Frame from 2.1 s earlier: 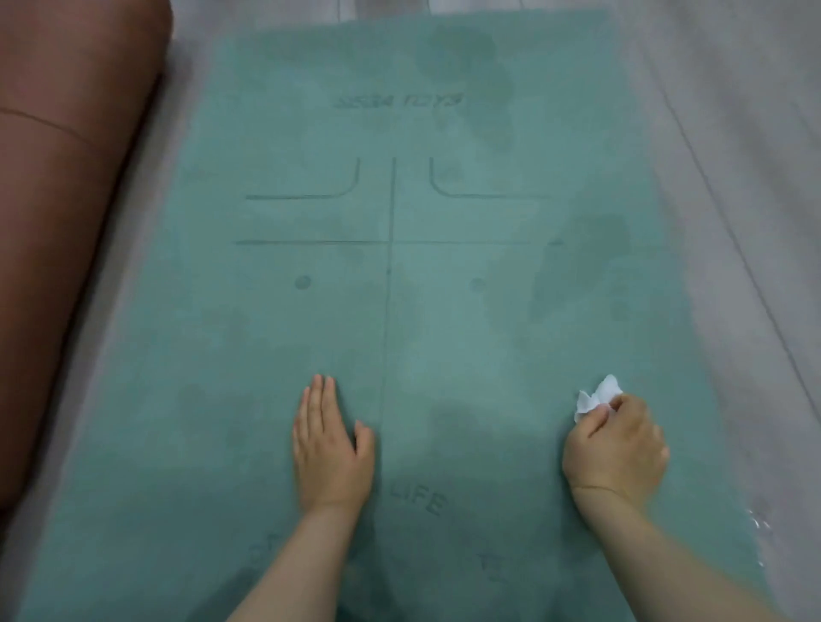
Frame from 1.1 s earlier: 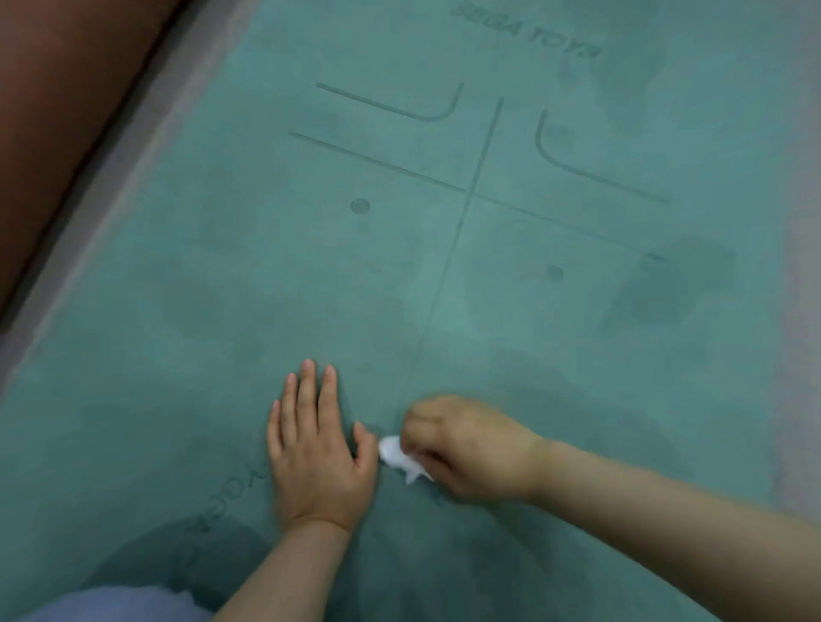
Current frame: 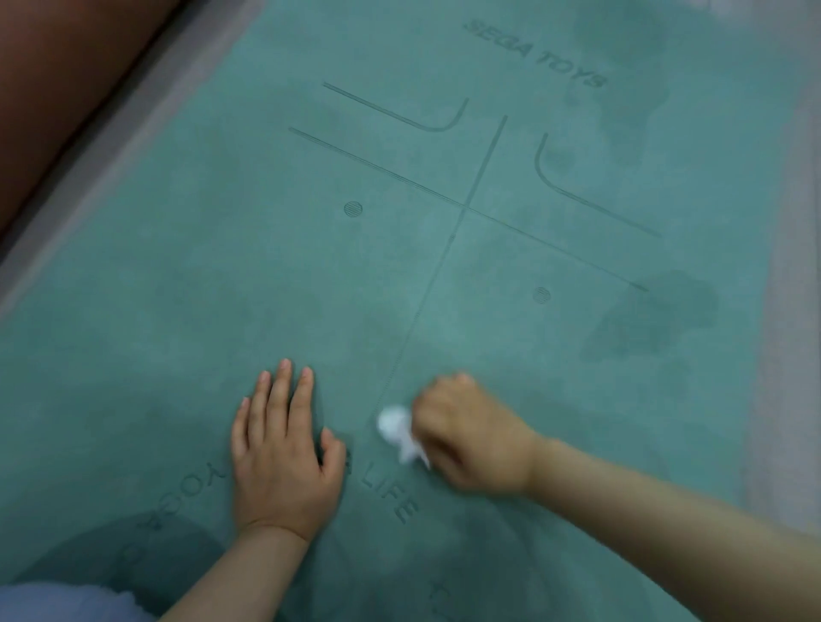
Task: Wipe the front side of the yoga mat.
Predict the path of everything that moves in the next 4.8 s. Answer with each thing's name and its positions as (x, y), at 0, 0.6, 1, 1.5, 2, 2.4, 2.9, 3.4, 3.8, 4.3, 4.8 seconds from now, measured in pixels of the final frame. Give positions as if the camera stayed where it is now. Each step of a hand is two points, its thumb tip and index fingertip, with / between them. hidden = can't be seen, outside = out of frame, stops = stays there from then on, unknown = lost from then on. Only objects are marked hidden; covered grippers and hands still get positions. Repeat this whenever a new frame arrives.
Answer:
crumpled white wipe: (402, 433) (463, 479) (480, 468) (611, 258) (565, 318) (639, 289) (568, 380) (569, 489) (674, 276) (666, 310) (661, 521)
left hand: (323, 432)/(298, 373) (322, 430)/(301, 373) (325, 428)/(300, 374) (405, 464)/(327, 374) (383, 454)/(389, 319) (383, 442)/(391, 314) (388, 450)/(390, 314) (391, 449)/(400, 301) (382, 445)/(443, 307) (386, 456)/(447, 310) (387, 452)/(446, 307)
right hand: (417, 436)/(428, 441) (480, 468)/(492, 470) (496, 473)/(509, 482) (626, 268)/(620, 272) (584, 324)/(585, 335) (648, 300)/(649, 302) (575, 378)/(584, 393) (599, 535)/(588, 515) (678, 301)/(668, 304) (664, 330)/(678, 324) (660, 542)/(668, 554)

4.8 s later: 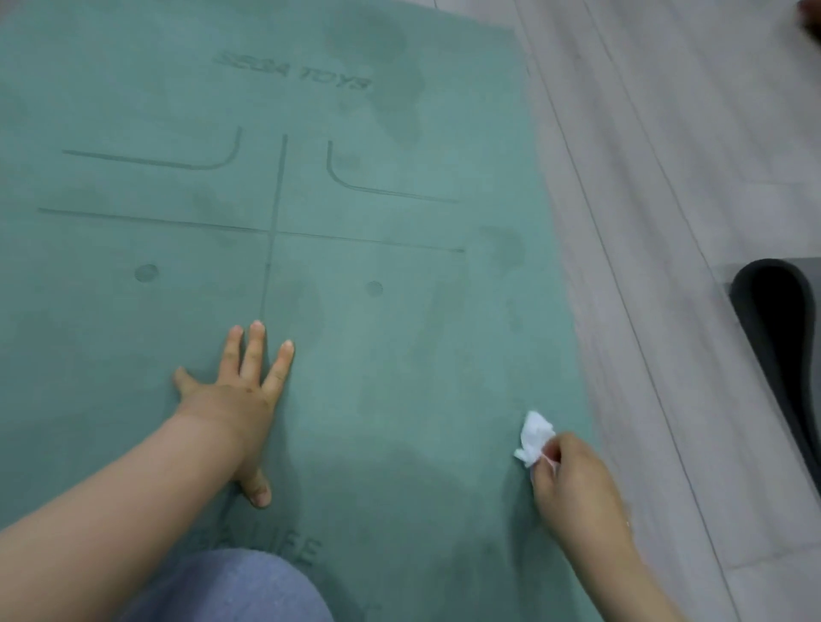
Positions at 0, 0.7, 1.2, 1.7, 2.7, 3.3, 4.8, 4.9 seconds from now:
crumpled white wipe: (536, 440) (558, 444) (561, 356) (557, 247) (273, 442) (311, 420) (423, 354) (572, 394)
left hand: (268, 505)/(281, 335) (271, 501)/(277, 334) (269, 502)/(280, 332) (268, 501)/(287, 333) (154, 508)/(168, 451) (263, 526)/(249, 482) (282, 553)/(192, 430) (282, 555)/(193, 431)
right hand: (541, 457)/(548, 464) (548, 453)/(558, 468) (565, 370)/(571, 383) (549, 260)/(559, 256) (284, 461)/(297, 456) (303, 436)/(319, 418) (419, 375)/(421, 370) (557, 404)/(569, 415)

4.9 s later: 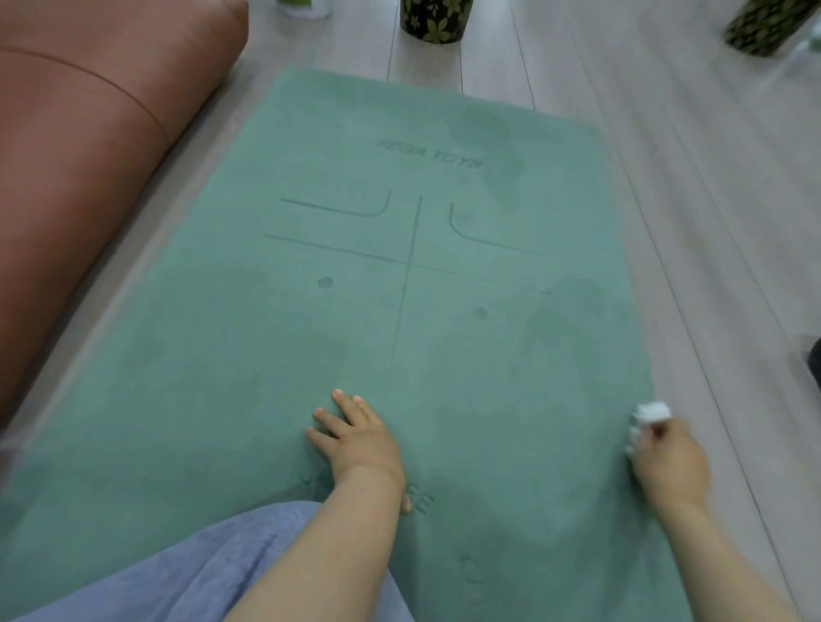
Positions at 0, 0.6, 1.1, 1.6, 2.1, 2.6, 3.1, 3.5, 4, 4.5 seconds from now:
crumpled white wipe: (648, 419) (592, 358) (452, 305) (398, 299) (454, 266) (570, 284) (582, 288) (582, 320) stops
left hand: (400, 505)/(347, 397) (408, 498)/(347, 392) (470, 428)/(429, 388) (459, 420)/(425, 382) (457, 422)/(426, 374) (457, 420)/(426, 374) (456, 419)/(427, 375) (459, 418)/(429, 379) (434, 339)/(415, 304) (379, 223)/(382, 196)
right hand: (635, 424)/(644, 440) (588, 369)/(592, 367) (455, 315)/(457, 316) (404, 309)/(408, 311) (452, 275)/(453, 276) (562, 287)/(564, 288) (584, 297)/(589, 300) (582, 331)/(585, 335) (580, 327)/(585, 324) (577, 328)/(587, 323)

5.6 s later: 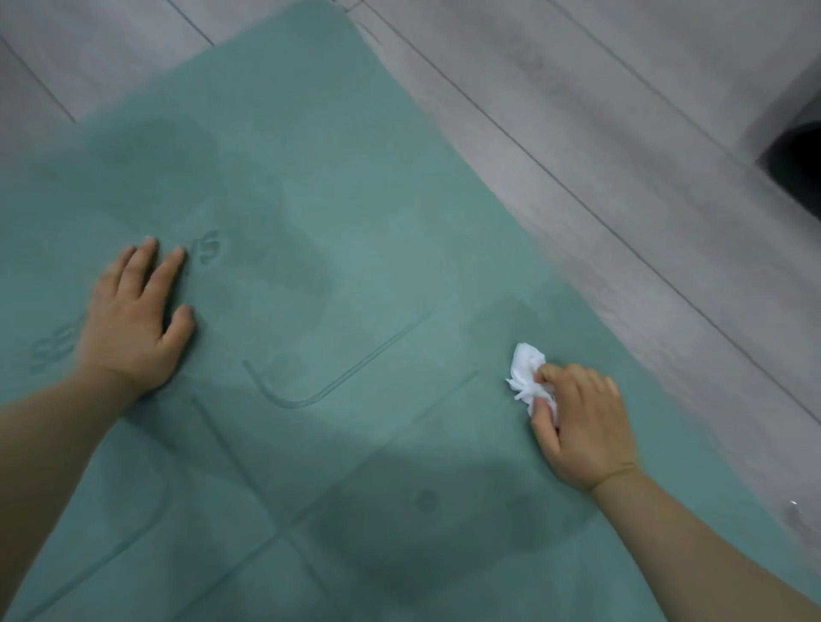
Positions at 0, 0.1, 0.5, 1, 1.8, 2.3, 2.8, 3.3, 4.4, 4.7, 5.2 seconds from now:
crumpled white wipe: (530, 377) (530, 376) (294, 378) (259, 285) (212, 433) (227, 380) (426, 243) (478, 231) (242, 433) (532, 250) (383, 322)
left hand: (188, 303)/(175, 252) (186, 304)/(174, 251) (167, 300)/(177, 254) (165, 302)/(178, 253) (174, 304)/(179, 255) (176, 309)/(180, 257) stops
right hand: (540, 399)/(542, 379) (541, 395)/(544, 377) (301, 404)/(310, 404) (279, 311)/(286, 303) (239, 443)/(246, 441) (265, 392)/(250, 375) (434, 263)/(438, 260) (484, 259)/(498, 249) (263, 476)/(258, 468) (530, 271)/(546, 265) (393, 352)/(401, 353)

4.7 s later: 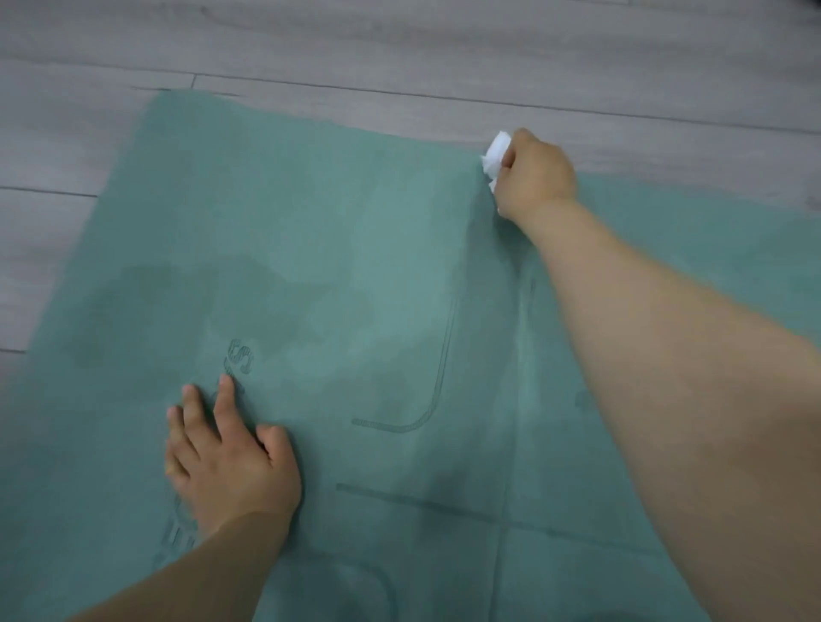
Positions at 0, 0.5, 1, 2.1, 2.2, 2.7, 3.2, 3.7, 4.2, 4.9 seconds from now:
crumpled white wipe: (496, 159) (438, 296) (452, 512) (490, 305) (467, 417) (294, 414) (299, 436) (383, 382) (366, 359) (345, 281)
right hand: (508, 174)/(515, 162) (468, 311)/(472, 309) (489, 508)/(495, 511) (509, 316)/(512, 318) (483, 443)/(491, 446) (300, 458)/(309, 447) (322, 488)/(322, 468) (391, 407)/(397, 396) (371, 371)/(370, 364) (351, 298)/(361, 289)

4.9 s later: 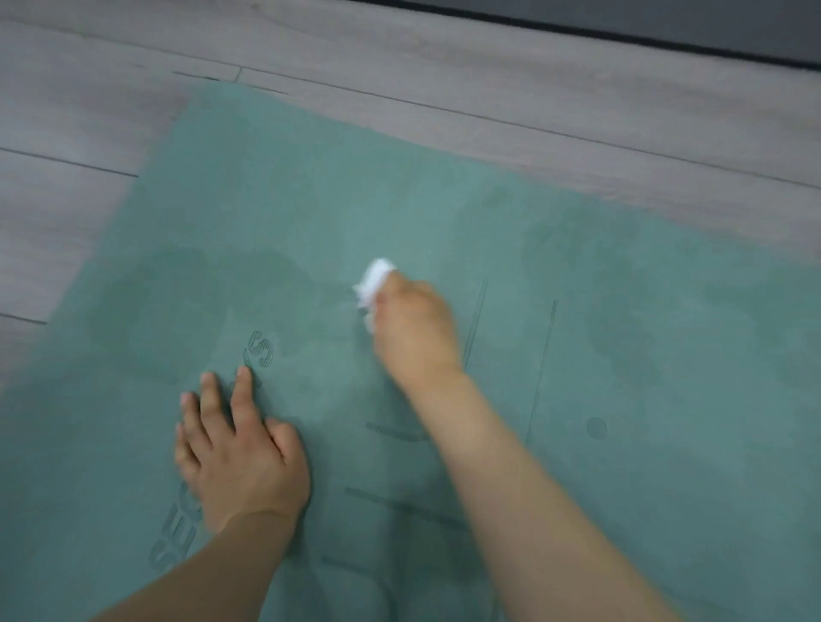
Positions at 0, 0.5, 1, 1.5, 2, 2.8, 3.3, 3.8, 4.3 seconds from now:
crumpled white wipe: (372, 286) (339, 251) (368, 211) (423, 171) (512, 188) (303, 272) (315, 344) (1, 375) (236, 389)
left hand: (266, 425)/(234, 378) (270, 425)/(236, 378) (271, 423)/(237, 378) (272, 424)/(234, 379) (271, 424)/(237, 379) (72, 448)/(60, 395) (27, 478)/(18, 412) stops
right hand: (377, 303)/(387, 295) (357, 266)/(358, 247) (378, 224)/(381, 219) (435, 184)/(432, 178) (518, 176)/(516, 175) (310, 283)/(319, 287) (325, 352)/(327, 350) (26, 386)/(37, 361) (239, 406)/(249, 400)

